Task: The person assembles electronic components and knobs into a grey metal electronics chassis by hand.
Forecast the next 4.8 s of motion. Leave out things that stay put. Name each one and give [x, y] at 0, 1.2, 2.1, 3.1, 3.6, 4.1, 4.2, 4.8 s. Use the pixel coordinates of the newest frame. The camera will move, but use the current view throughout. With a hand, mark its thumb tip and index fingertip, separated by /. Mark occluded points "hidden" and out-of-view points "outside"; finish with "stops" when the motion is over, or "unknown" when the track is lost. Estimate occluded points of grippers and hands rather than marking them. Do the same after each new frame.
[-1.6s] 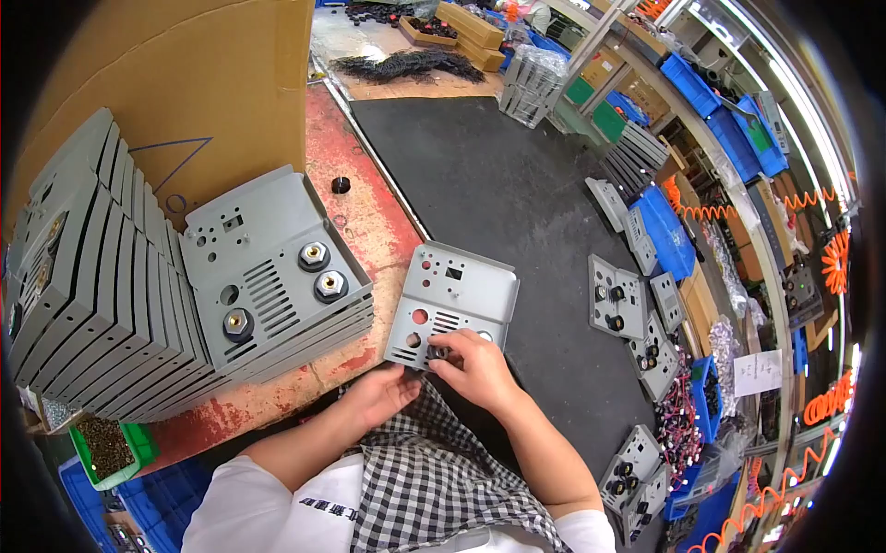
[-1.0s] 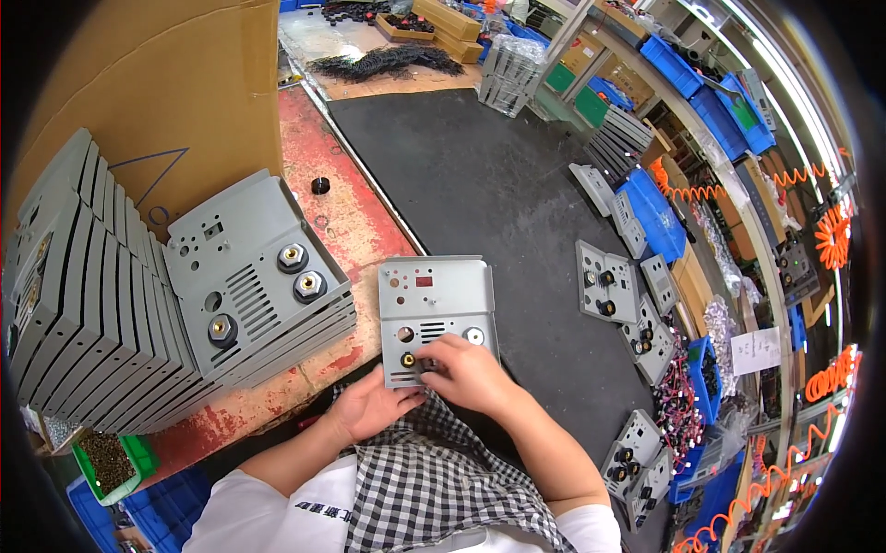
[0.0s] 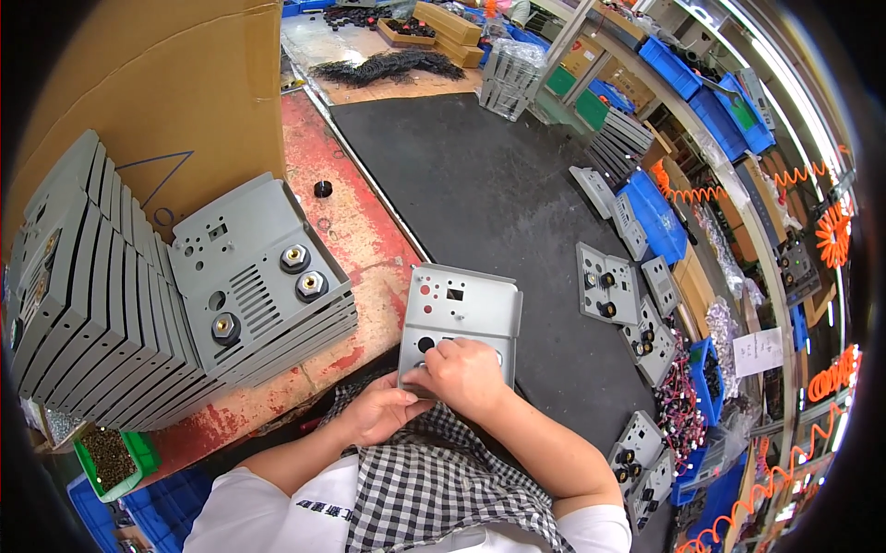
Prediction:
grey metal chassis panel: [460, 326] [305, 221] [268, 244] stops
grey metal chassis panel: [608, 285] [608, 285] [608, 285] [518, 301] [489, 295] [450, 296] [440, 297] [443, 299]
grey metal chassis panel: [649, 341] [649, 341] [649, 341] [649, 341] [629, 336] [544, 348] stops
black and brass connector with nut: [424, 365] [278, 299] [213, 319] stops
black and brass connector with nut: [608, 308] [608, 308] [608, 308] [601, 350] [647, 383] stops
black and brass connector with nut: hidden hidden hidden [464, 318] [423, 339] stops
black and brass connector with nut: hidden hidden hidden [473, 285] [399, 319] stops
black and brass connector with nut: hidden hidden hidden hidden [620, 356] [562, 371] [555, 367] [554, 372]
left hand: [411, 399]/[427, 373] [401, 389]/[401, 338] [361, 351]/[354, 325] [431, 332]/[441, 330] [444, 319]/[449, 314] [421, 343]/[428, 334] [417, 341]/[424, 335] [438, 350]/[454, 359]
right hand: [423, 377]/[433, 365] [402, 323]/[384, 308] [314, 328]/[293, 299] [516, 343]/[521, 329] [588, 338]/[607, 333] [535, 408]/[534, 402] [531, 409]/[536, 399] [592, 449]/[604, 441]

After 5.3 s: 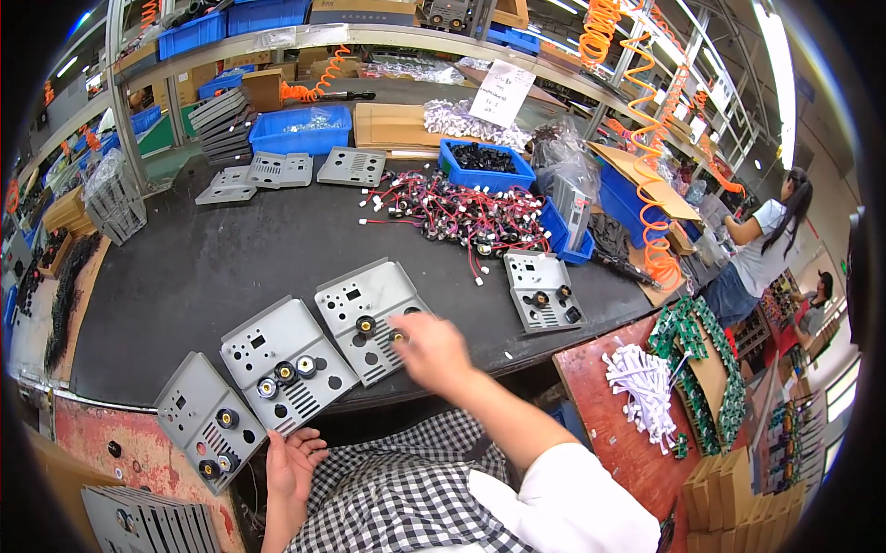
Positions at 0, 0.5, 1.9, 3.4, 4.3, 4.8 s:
grey metal chassis panel: [543, 292] [521, 291] [422, 317] stops
black and brass connector with nut: [227, 419] [227, 419] [255, 459] [281, 462] [262, 437] [253, 423]
left hand: [266, 429]/[301, 424] [280, 423]/[299, 421] [249, 474]/[236, 461] [272, 478]/[269, 473] [260, 448]/[264, 434] [257, 446]/[260, 433]
right hand: [398, 345]/[395, 322] [497, 320]/[486, 314] [263, 471]/[230, 454] [251, 447]/[231, 429] [263, 437]/[255, 436] [250, 434]/[255, 421]

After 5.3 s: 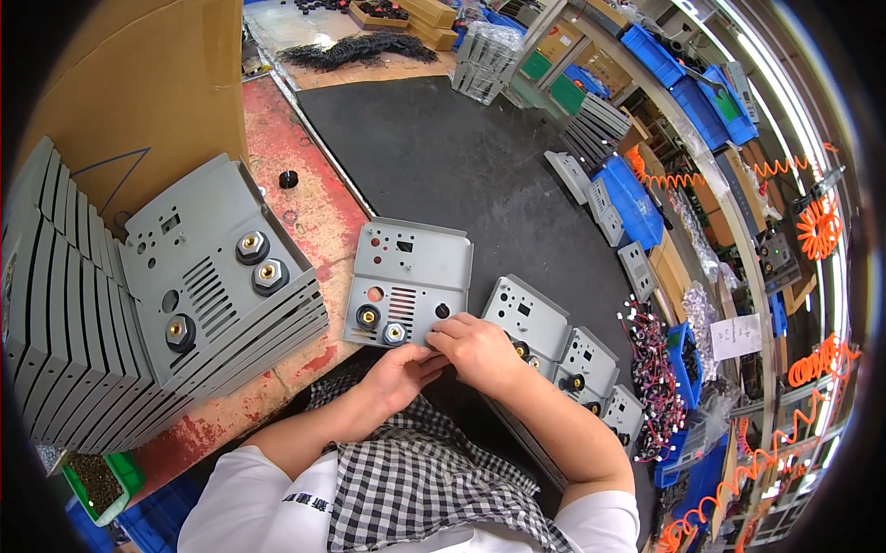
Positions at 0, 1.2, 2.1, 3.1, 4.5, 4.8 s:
black and brass connector with nut: [393, 333] [393, 333] [393, 333] [457, 349] [434, 360] [439, 346]
left hand: [423, 349]/[439, 344] [424, 355]/[441, 348] [426, 352]/[443, 341] [456, 366]/[453, 347] [417, 362]/[425, 359] [404, 349]/[411, 344]
right hand: [440, 354]/[442, 343] [450, 356]/[445, 346] [451, 339]/[450, 329] [476, 350]/[466, 336] [436, 379]/[440, 346] [444, 355]/[448, 329]

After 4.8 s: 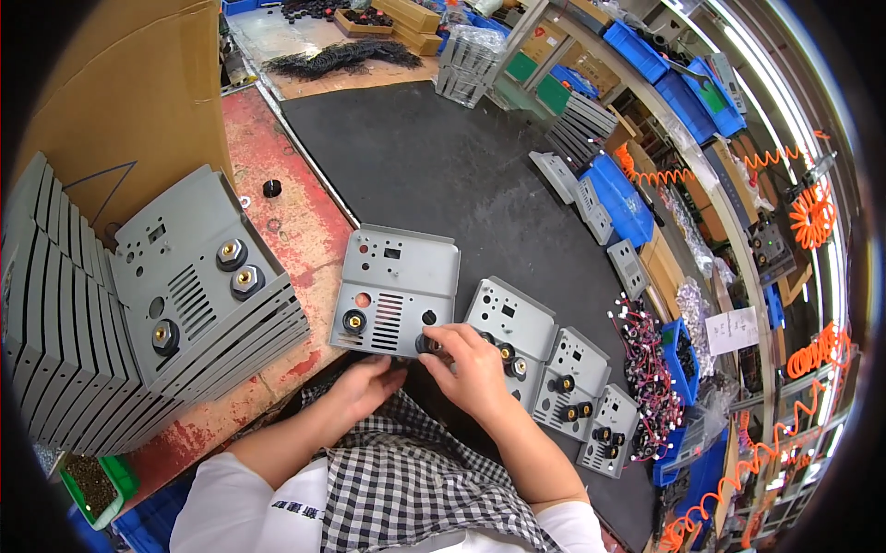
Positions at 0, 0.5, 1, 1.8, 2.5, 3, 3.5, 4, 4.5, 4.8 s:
black and brass connector with nut: [423, 350] [430, 332] [424, 330] [426, 328] [427, 329] stops
black and brass connector with nut: [354, 321] [354, 321] [354, 321] [354, 321] [354, 321] [354, 321] [354, 321] [365, 323] [422, 347] [405, 350]
left hand: [390, 353]/[398, 348] [409, 314]/[436, 316] [406, 314]/[427, 317] [410, 315]/[431, 316] [413, 315]/[432, 316] [410, 315]/[432, 314] [412, 314]/[436, 315] [408, 385]/[413, 382] [414, 360]/[413, 349] [394, 340]/[404, 345]
right hand: [427, 358]/[430, 332] [433, 370]/[431, 344] [432, 345]/[435, 332] [423, 339]/[440, 329] [433, 339]/[434, 326] [438, 333]/[444, 321] [437, 328]/[439, 319] [367, 343]/[363, 309] [419, 362]/[425, 333] [410, 357]/[410, 346]

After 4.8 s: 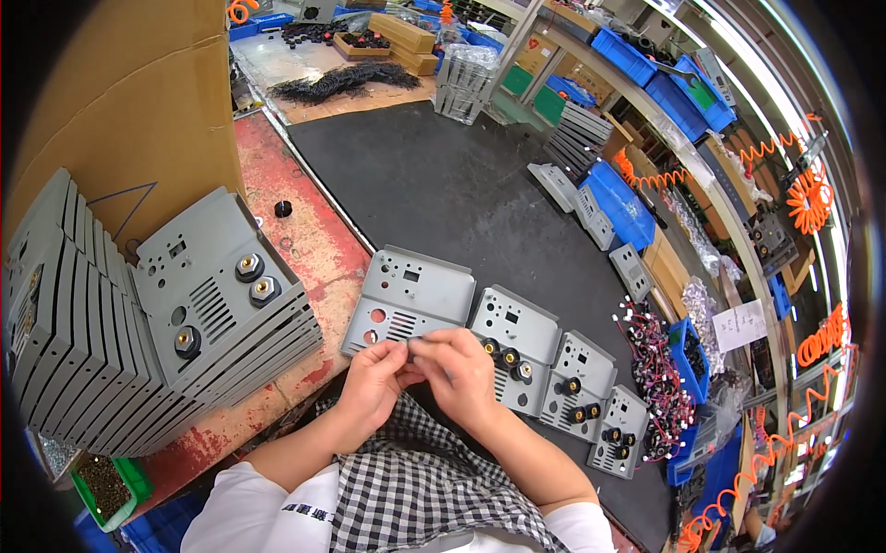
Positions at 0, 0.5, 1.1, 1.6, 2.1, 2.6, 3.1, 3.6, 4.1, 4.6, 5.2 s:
grey metal chassis panel: [411, 307] [411, 307] [411, 307] [396, 342] [393, 343] [390, 343] [420, 330] [434, 324] [436, 327] [438, 330] [422, 316]
black and brass connector with nut: [439, 338] [439, 338] [439, 338] [436, 348] [433, 358] [429, 367] [458, 361] [469, 356] [471, 359] [466, 355] [459, 350]
black and brass connector with nut: [411, 353] [415, 354] [387, 389] [365, 379] [364, 383] [361, 385] hidden hidden hidden hidden [386, 360]
left hand: [402, 347]/[412, 352] [391, 346]/[404, 351] [369, 383]/[379, 382] [349, 371]/[371, 366] [344, 381]/[365, 375] [351, 408]/[359, 375] [371, 399]/[380, 369] [383, 392]/[394, 364] [387, 394]/[394, 368] [389, 398]/[396, 369] [387, 381]/[397, 353]
right hand: [418, 362]/[417, 351] [421, 372]/[427, 332] [387, 361]/[387, 338] [394, 401]/[384, 379] [397, 406]/[387, 385] [367, 398]/[357, 379] [375, 383]/[384, 372] [399, 394]/[382, 371] [404, 391]/[391, 367] [396, 376]/[407, 365] [403, 389]/[399, 367]

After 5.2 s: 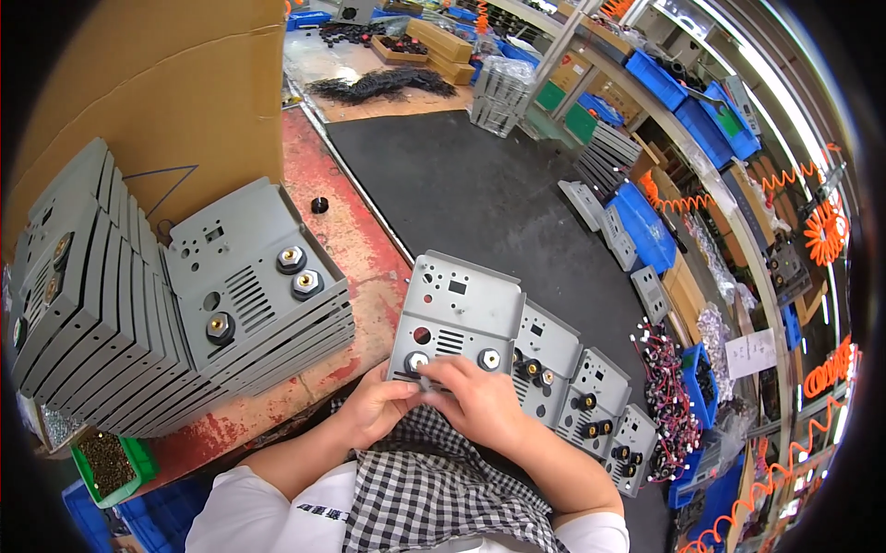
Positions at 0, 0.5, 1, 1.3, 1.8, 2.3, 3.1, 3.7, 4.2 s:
grey metal chassis panel: [455, 324] [385, 239] [234, 269] [238, 262] stops
grey metal chassis panel: [544, 364] [544, 364] [544, 364] [544, 364] [522, 355] [448, 316] stops
black and brass connector with nut: hidden [464, 303] [298, 281] [298, 270] stops
black and brass connector with nut: [489, 359] [454, 260] [282, 253] stops
black and brass connector with nut: [417, 364] [346, 317] [207, 327] [207, 319] stops
black and brass connector with nut: [545, 377] [545, 377] [545, 377] [545, 377] [541, 376] [465, 330] [459, 330] [500, 347] [503, 376]
left hand: [414, 385]/[424, 358] [415, 379]/[413, 335] [399, 354]/[394, 331] [395, 364]/[393, 361] [457, 406]/[458, 405] [435, 422]/[450, 434] [302, 507]/outside [487, 383]/[484, 349] [493, 389]/[497, 375]
right hand: [430, 393]/[428, 371] [453, 353]/[443, 339] [316, 329]/[294, 313] [416, 398]/[410, 377] [514, 418]/[513, 415] [454, 380]/[456, 378] [456, 345]/[463, 317] [514, 357]/[499, 331] [520, 364]/[504, 380]

